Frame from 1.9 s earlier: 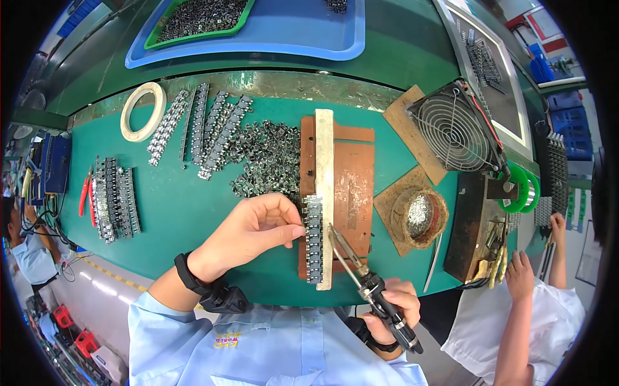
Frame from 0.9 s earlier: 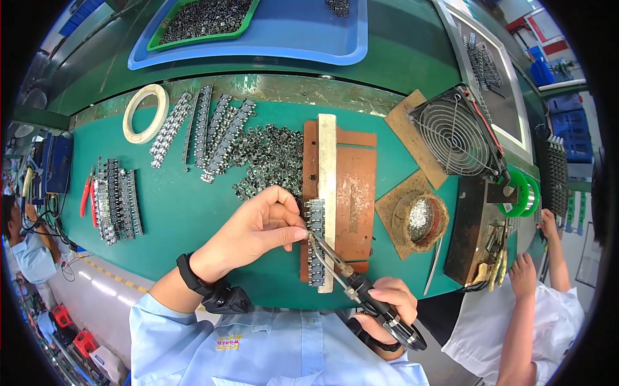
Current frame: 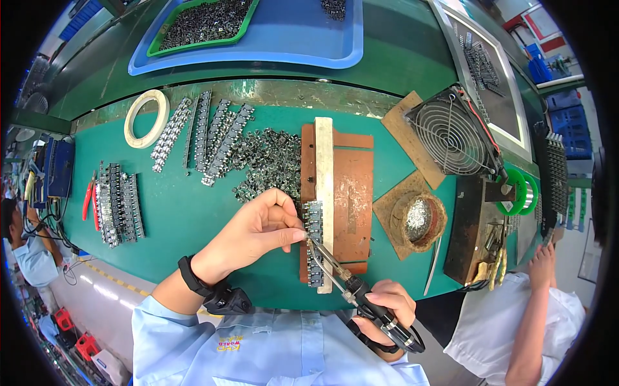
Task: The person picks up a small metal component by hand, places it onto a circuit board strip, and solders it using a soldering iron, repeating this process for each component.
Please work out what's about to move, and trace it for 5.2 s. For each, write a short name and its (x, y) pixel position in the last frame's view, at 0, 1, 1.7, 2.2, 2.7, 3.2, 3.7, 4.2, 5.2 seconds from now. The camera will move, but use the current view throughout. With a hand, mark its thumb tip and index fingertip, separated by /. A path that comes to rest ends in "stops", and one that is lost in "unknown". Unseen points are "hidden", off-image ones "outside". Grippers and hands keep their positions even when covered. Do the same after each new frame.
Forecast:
black-handled soldering iron: (360, 295) (379, 279) (373, 280) (362, 293) (362, 293) (361, 294) (366, 295) (406, 292) (378, 279)
left hand: (301, 234)/(295, 216) (299, 232)/(294, 219) (290, 237)/(289, 233) (301, 236)/(301, 240) (305, 237)/(304, 239) (303, 236)/(304, 239) (303, 236)/(303, 239) (302, 236)/(303, 239) (251, 217)/(251, 208)
right hand: (350, 318)/(370, 294) (362, 301)/(395, 281) (354, 303)/(382, 281) (350, 312)/(373, 291) unknown

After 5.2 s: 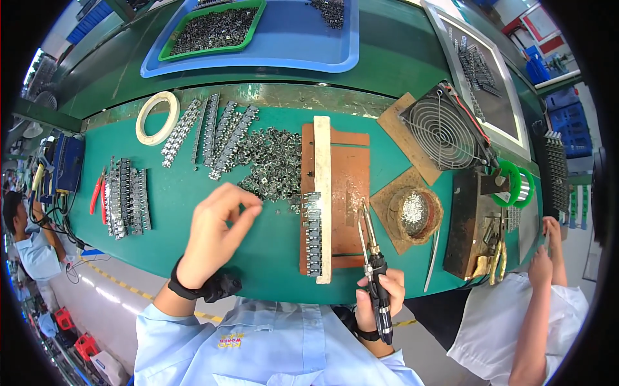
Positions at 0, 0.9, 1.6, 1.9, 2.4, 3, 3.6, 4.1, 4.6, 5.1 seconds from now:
black-handled soldering iron: (376, 272) (375, 273) (360, 287) (357, 283) (358, 282) (356, 287) (412, 291) (383, 275) stops
small metal component: hidden (295, 234) (307, 228) stops
left hand: (253, 210)/(253, 200) (287, 242)/(287, 234) (299, 227)/(297, 233) (302, 227)/(300, 232) (302, 227)/(301, 233) (302, 227)/(301, 233) (303, 225)/(301, 231) (303, 225)/(301, 231) (301, 227)/(300, 232) (274, 224)/(274, 219)
right hand: (351, 292)/(380, 277) (351, 291)/(381, 278) (350, 307)/(369, 284) (349, 304)/(367, 280) (351, 306)/(368, 279) (346, 309)/(364, 283) (392, 307)/(422, 295) (367, 298)/(400, 281) stops

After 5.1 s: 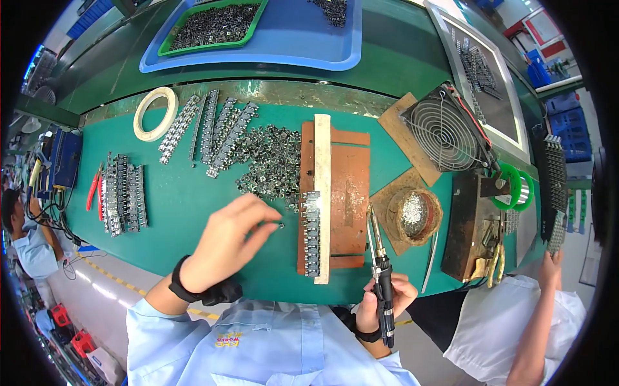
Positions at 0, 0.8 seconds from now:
small metal component: (281, 226) (297, 239)
left hand: (273, 223)/(273, 217) (291, 241)/(293, 237)

